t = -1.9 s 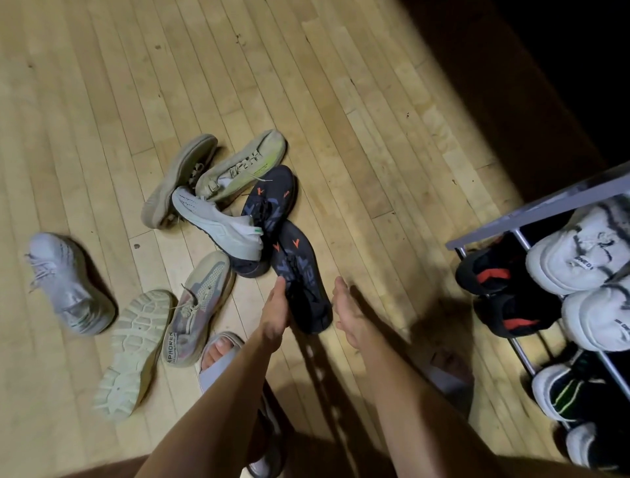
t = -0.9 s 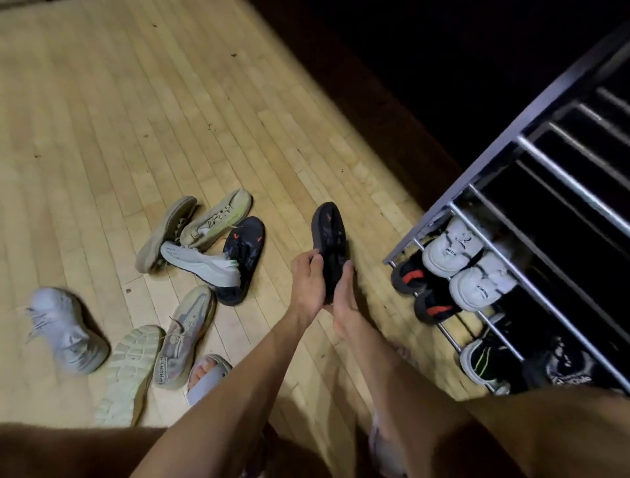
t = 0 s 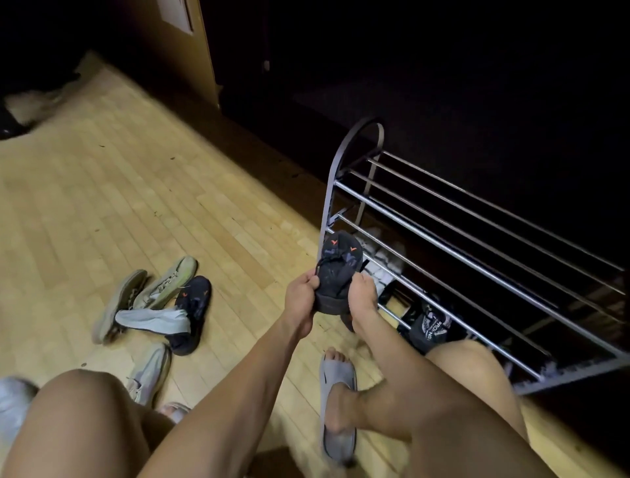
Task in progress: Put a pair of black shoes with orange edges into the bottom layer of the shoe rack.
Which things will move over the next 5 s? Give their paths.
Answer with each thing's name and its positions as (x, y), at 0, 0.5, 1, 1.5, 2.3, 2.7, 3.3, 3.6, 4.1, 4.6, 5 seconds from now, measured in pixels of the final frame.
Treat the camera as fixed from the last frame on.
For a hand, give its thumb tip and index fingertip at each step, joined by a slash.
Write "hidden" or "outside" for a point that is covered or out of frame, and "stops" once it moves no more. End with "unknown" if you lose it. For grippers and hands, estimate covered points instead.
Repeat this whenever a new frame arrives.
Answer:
black shoe with orange marks: (339, 271) (380, 261) (405, 254) (405, 253) (401, 264) stops
left hand: (317, 284)/(331, 276) (361, 267)/(376, 258) (390, 237)/(398, 251) (391, 224)/(399, 243) (218, 225)/(253, 230) (160, 258)/(194, 262) (161, 310)/(176, 314) (171, 329)/(179, 332) (197, 338)/(179, 344) (202, 334)/(171, 339) (202, 341)/(193, 330)
right hand: (351, 275)/(345, 279) (396, 261)/(397, 258) (419, 266)/(415, 263) (421, 264)/(416, 269) (340, 233)/(332, 233) (268, 233)/(269, 252) (251, 259)/(251, 275) (249, 268)/(250, 287) (249, 284)/(252, 302) (253, 288)/(258, 305) (251, 289)/(255, 307)

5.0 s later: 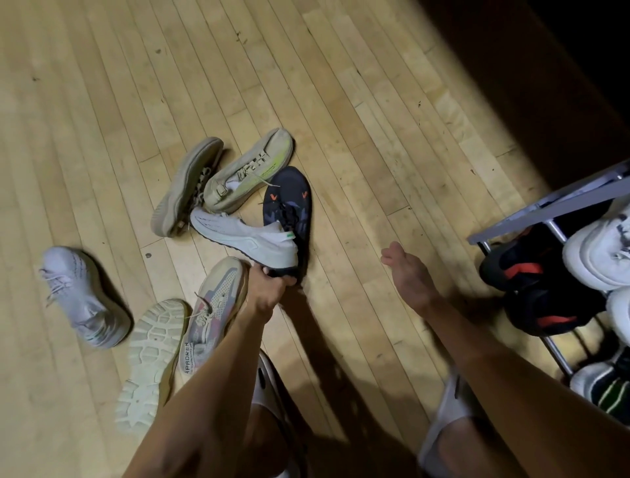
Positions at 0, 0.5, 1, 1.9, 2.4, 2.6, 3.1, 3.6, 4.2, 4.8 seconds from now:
black shoe with orange marks: (289, 217) (314, 224) (313, 232) (313, 236) (344, 221) (389, 210) (602, 252) outside outside outside
white sneaker with dark sole: (245, 239) (263, 231) (270, 218) stops
left hand: (293, 282)/(281, 260) (317, 227)/(317, 234) (318, 240)/(317, 241) (314, 262)/(307, 265) (340, 248)/(348, 247) (382, 253)/(393, 251) (515, 297)/(524, 313) outside outside outside
right hand: (394, 240)/(381, 257) (406, 243)/(389, 260) (395, 243)/(377, 255) (400, 242)/(380, 257) (424, 218)/(400, 241) (449, 188)/(419, 203) outside/(589, 210) outside outside outside

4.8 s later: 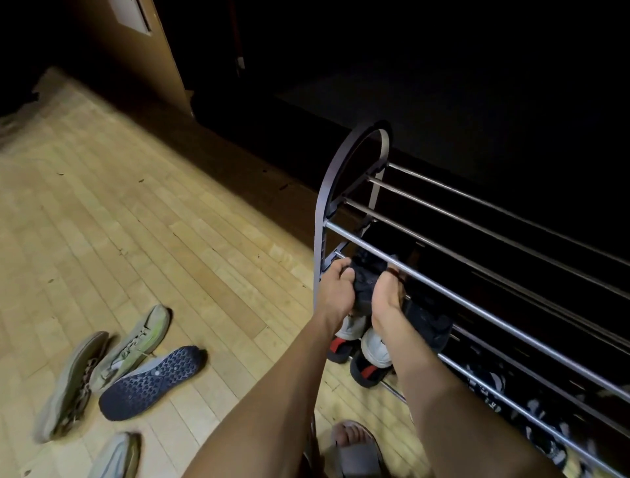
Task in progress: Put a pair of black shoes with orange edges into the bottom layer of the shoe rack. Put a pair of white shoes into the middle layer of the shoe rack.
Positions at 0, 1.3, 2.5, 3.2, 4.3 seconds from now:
left hand: (347, 270)/(355, 262) (86, 314)/(126, 313) outside (53, 384)/(74, 387) (112, 372)/(118, 383)
right hand: (387, 256)/(376, 268) (283, 275)/(256, 291) (118, 312)/(123, 330) (134, 322)/(141, 340) (188, 339)/(185, 352)

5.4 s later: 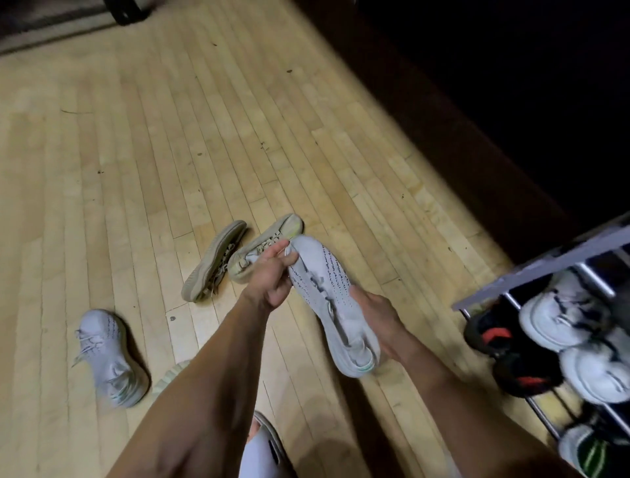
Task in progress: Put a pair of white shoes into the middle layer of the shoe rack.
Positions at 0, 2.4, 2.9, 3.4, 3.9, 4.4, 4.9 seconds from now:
white sneaker with dark sole: (333, 304) outside outside outside stops
left hand: (296, 258)/(293, 244) outside outside outside outside (176, 432)/(239, 406) (121, 413)/(171, 406)
right hand: (350, 291)/(342, 298) outside outside unknown

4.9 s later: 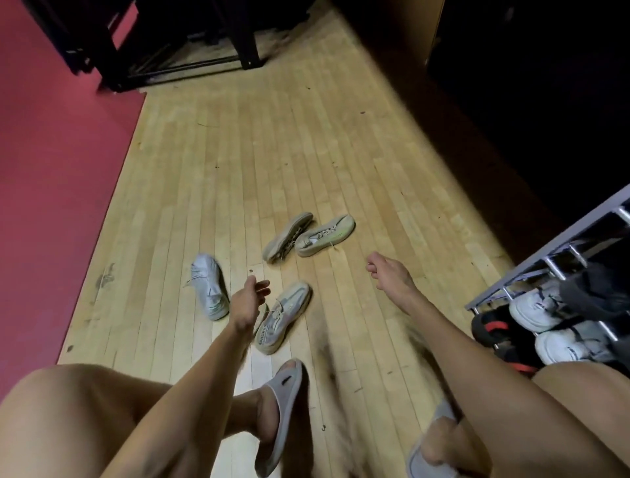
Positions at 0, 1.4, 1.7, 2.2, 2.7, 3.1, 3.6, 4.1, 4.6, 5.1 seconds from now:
white sneaker with dark sole: (209, 286) (208, 276) (209, 277) (244, 237) (347, 238) (520, 289) outside outside outside outside
left hand: (251, 276)/(271, 285) (216, 286)/(221, 297) (207, 290)/(210, 302) (221, 239)/(234, 254) (311, 239)/(326, 259) (459, 304)/(457, 327) (603, 432)/(555, 433) outside outside outside
right hand: (371, 254)/(363, 263) (305, 263)/(300, 280) (312, 267)/(308, 282) (317, 238)/(313, 255) (388, 237)/(383, 257) (499, 276)/(482, 278) (609, 393)/(587, 382) outside outside outside

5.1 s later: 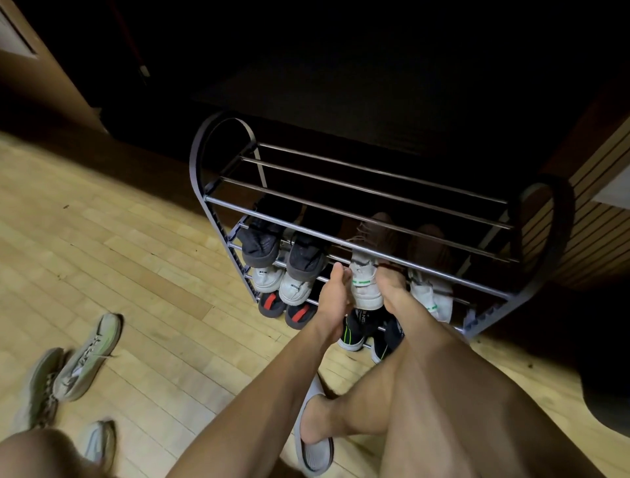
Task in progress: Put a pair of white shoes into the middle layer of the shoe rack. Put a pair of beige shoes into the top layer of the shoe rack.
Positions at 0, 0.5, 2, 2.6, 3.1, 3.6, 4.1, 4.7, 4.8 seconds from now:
beige sneaker with purple-grey panels: (97, 446) (97, 446) (97, 446) (97, 446) (97, 446) (86, 477) (112, 472) (126, 358) (127, 343)
left hand: (343, 268)/(365, 277) (307, 261)/(324, 265) outside outside outside outside outside (64, 400)/(81, 396) (64, 383)/(83, 383)
right hand: (378, 269)/(375, 279) (387, 263)/(382, 273) outside outside (43, 424)/(54, 441) (110, 445)/(119, 461) (106, 450)/(120, 466) (116, 346)/(137, 349) (118, 341)/(133, 343)

